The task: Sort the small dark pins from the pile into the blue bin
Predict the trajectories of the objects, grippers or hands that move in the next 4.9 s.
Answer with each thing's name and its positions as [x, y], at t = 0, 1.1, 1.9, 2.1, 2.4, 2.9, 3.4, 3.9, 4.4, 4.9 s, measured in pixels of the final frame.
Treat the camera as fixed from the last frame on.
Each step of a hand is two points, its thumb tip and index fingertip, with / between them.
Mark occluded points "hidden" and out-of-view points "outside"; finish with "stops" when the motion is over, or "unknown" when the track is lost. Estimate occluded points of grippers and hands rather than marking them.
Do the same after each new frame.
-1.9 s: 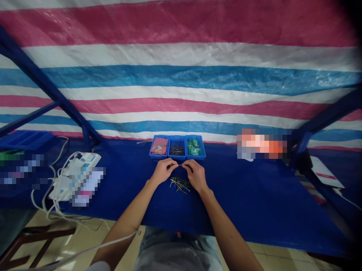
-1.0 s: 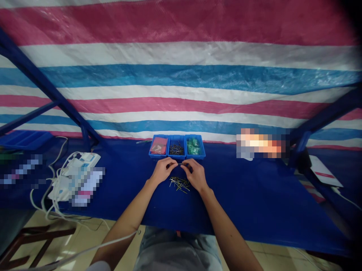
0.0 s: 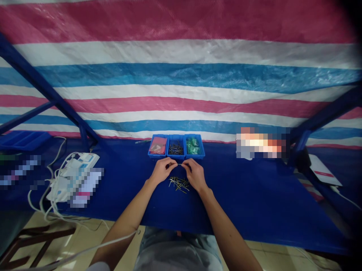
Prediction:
right hand: [184, 164]/[182, 166] [183, 165]/[181, 166] [183, 165]/[181, 169] [182, 166]/[181, 170] [182, 166]/[182, 172] [181, 166]/[185, 175] [182, 166]/[179, 165] stops

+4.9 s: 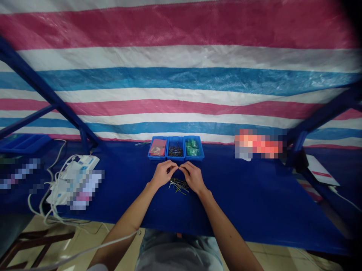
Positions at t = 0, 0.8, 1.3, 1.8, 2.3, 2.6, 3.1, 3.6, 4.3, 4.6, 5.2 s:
small dark pin: [179, 167] [179, 167] [180, 167] [180, 167] [179, 166] [174, 161] hidden hidden hidden hidden hidden
small dark pin: hidden hidden hidden hidden hidden hidden hidden [188, 183] [188, 182] [179, 168] [177, 168]
left hand: [178, 167]/[177, 169] [178, 167]/[178, 169] [178, 167]/[178, 168] [178, 167]/[178, 169] [177, 166]/[177, 168] [173, 161]/[174, 163] [171, 162]/[172, 163] [177, 167]/[177, 168] stops
right hand: [182, 168]/[179, 169] [182, 167]/[179, 169] [183, 166]/[181, 171] [184, 164]/[187, 175] [183, 165]/[182, 168] [188, 163]/[186, 160] [186, 166]/[185, 170] [190, 183]/[191, 183] [190, 181]/[190, 184] [182, 168]/[180, 169] [178, 167]/[177, 166]

